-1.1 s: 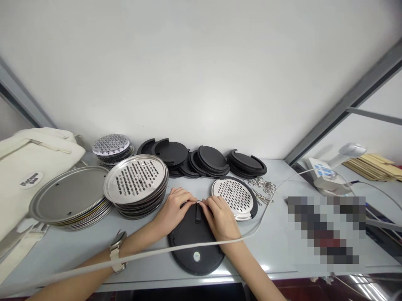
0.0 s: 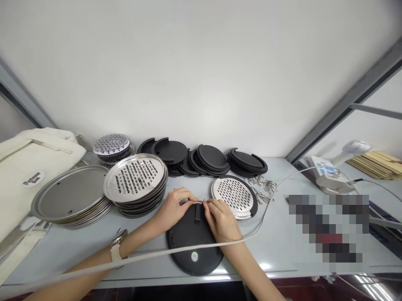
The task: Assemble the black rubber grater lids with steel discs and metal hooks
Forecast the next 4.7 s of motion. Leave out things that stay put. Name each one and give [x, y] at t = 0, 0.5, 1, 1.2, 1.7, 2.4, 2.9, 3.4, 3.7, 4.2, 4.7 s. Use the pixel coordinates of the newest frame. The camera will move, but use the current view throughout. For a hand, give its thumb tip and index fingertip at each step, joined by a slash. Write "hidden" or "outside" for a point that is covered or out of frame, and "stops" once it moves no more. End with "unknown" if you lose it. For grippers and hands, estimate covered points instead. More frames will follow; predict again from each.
black rubber lid with round sticker: [195, 238] [196, 238] [194, 239] [195, 238] [196, 239] [195, 238] [195, 242] [187, 241] [185, 240] stops
small metal hook: [199, 201] [199, 202] [199, 202] [200, 202] [201, 201] [195, 199] [205, 203] [213, 208] [211, 206] [206, 207] [205, 209]
left hand: [197, 199]/[198, 204] [197, 201]/[198, 205] [197, 201]/[199, 205] [196, 202]/[198, 205] [194, 203]/[197, 206] [190, 199]/[194, 200] [210, 283]/[219, 255] [167, 263]/[185, 261] [194, 237]/[189, 230] [202, 221]/[191, 221] [200, 219]/[194, 220]
right hand: [206, 205]/[202, 210] [205, 205]/[203, 211] [206, 204]/[204, 212] [206, 205]/[204, 209] [208, 204]/[203, 203] [199, 202]/[198, 205] [208, 205]/[205, 210] [218, 213]/[216, 219] [212, 211]/[212, 219] [208, 208]/[210, 218] [208, 213]/[207, 219]

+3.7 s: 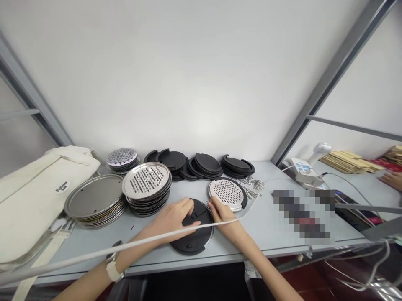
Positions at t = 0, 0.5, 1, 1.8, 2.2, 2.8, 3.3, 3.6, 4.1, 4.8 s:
left hand: [196, 223]/[192, 218] [202, 214]/[193, 215] stops

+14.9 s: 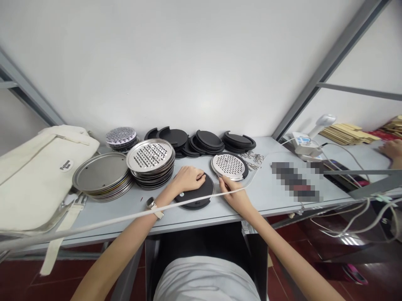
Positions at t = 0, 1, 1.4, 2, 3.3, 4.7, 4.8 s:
small metal hook: [219, 176] [210, 173] [208, 174] stops
left hand: [204, 176]/[198, 182] [205, 182]/[201, 183] [206, 181]/[200, 182] [207, 180]/[207, 171] [207, 181]/[206, 175] stops
right hand: [221, 182]/[221, 190] [214, 175]/[213, 177] [211, 176]/[209, 178] [210, 178]/[209, 179] stops

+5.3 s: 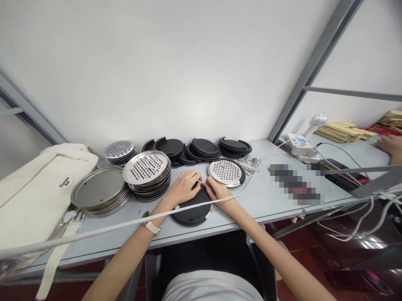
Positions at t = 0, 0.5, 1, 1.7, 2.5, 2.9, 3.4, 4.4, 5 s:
black rubber lid with round sticker: [191, 203] [192, 203] [196, 201] [204, 202] stops
small metal hook: [202, 184] [187, 199] [195, 193] [208, 173] [201, 176] stops
left hand: [199, 183]/[201, 183] [192, 177]/[194, 180] [191, 175]/[190, 181] [195, 177]/[197, 177] [198, 175]/[201, 177] [199, 176]/[202, 179] [197, 175]/[202, 177] [199, 177]/[202, 179] [199, 178]/[201, 181]
right hand: [206, 185]/[206, 189] [194, 199]/[194, 204] [200, 190]/[201, 195] [210, 175]/[209, 178] [204, 176]/[204, 179] stops

